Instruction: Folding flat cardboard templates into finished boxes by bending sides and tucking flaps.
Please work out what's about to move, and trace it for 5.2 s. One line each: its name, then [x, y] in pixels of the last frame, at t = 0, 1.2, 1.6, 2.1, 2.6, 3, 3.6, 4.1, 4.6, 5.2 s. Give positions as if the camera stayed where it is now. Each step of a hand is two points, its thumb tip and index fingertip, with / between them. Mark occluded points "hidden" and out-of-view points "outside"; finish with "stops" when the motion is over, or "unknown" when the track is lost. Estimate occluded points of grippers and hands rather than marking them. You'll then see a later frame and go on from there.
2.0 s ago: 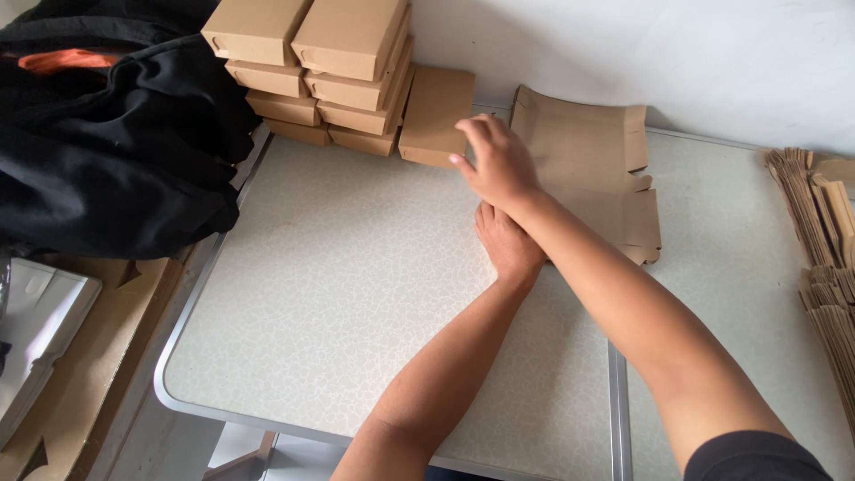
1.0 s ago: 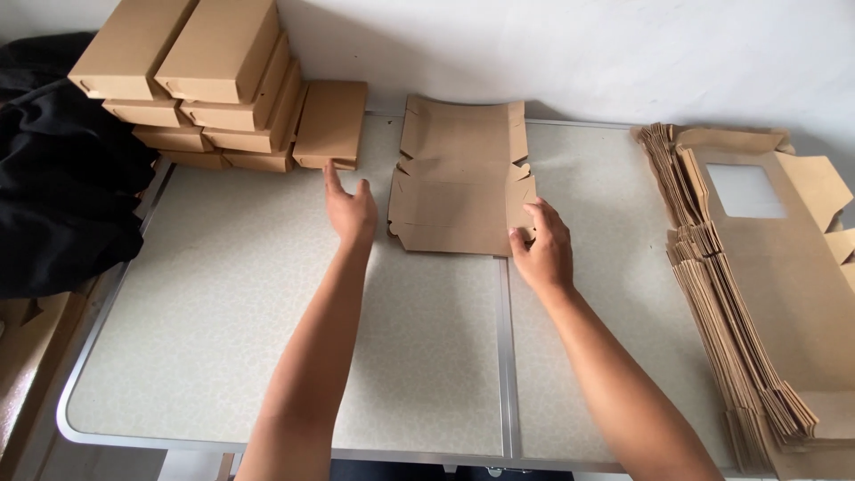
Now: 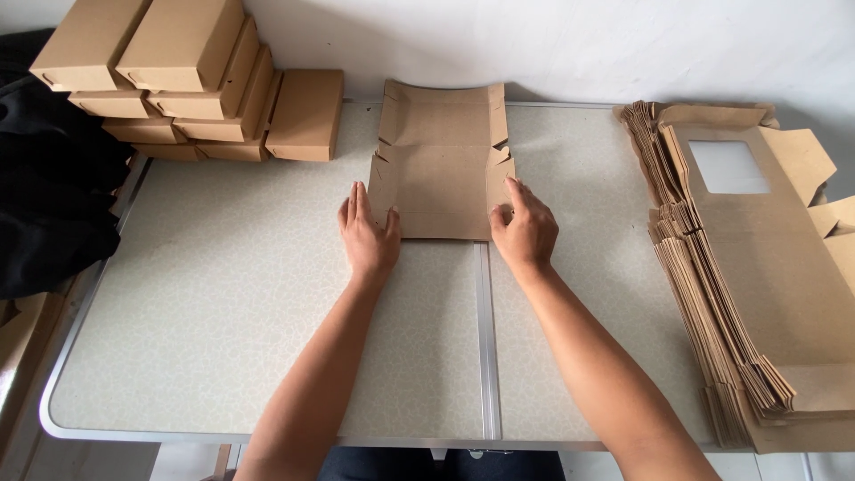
brown cardboard box template: [442, 162] [444, 162] [440, 162] [436, 161] [432, 160] [431, 158] [425, 154] [419, 158] [418, 154] [419, 149]
left hand: [393, 211]/[363, 185] [405, 210]/[394, 193] [382, 203]/[386, 209] [378, 198]/[379, 214] [374, 197]/[376, 214] [375, 198]/[377, 215] [371, 195]/[375, 215] [353, 193]/[357, 201] [366, 194]/[354, 192] [354, 202]/[354, 177]
right hand: [497, 208]/[507, 183] [490, 201]/[493, 186] [491, 200]/[491, 185] [493, 203]/[493, 187] [498, 205]/[494, 187] [491, 194]/[498, 185] [475, 199]/[489, 213] [466, 213]/[478, 190] [464, 223]/[483, 190] [463, 221]/[476, 196]

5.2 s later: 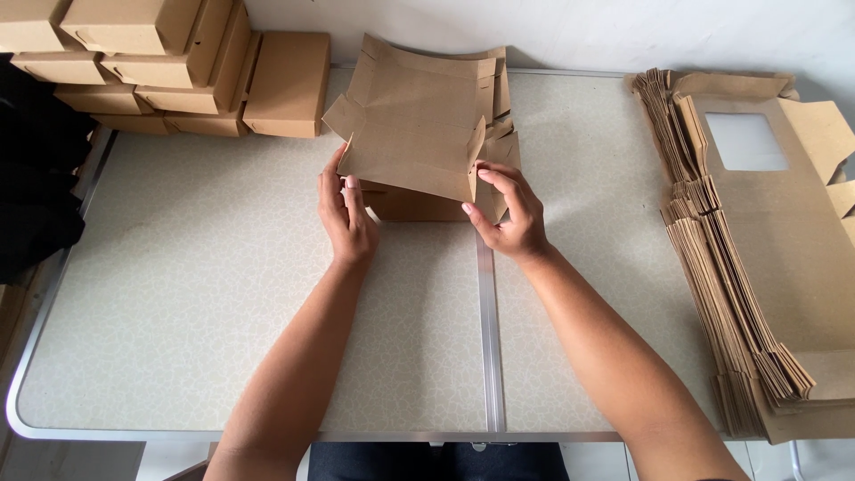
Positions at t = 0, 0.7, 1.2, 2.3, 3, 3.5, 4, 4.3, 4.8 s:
brown cardboard box template: [417, 120] [418, 120] [420, 120] [420, 116] [455, 121] [459, 125] [403, 138] [381, 141] [374, 143]
left hand: [346, 180]/[344, 151] [351, 172]/[343, 155] [356, 172]/[363, 140] [351, 170]/[351, 144] [418, 195]/[418, 167] [421, 201]/[427, 177] [413, 199]/[413, 201] [419, 196]/[418, 196] [408, 192]/[409, 202]
right hand: [466, 201]/[481, 173] [464, 198]/[484, 161] [466, 194]/[481, 161] [476, 179]/[474, 174] [456, 188]/[464, 169] [442, 202]/[450, 196] [463, 203]/[470, 199] [459, 193]/[466, 197] [440, 199]/[456, 207]

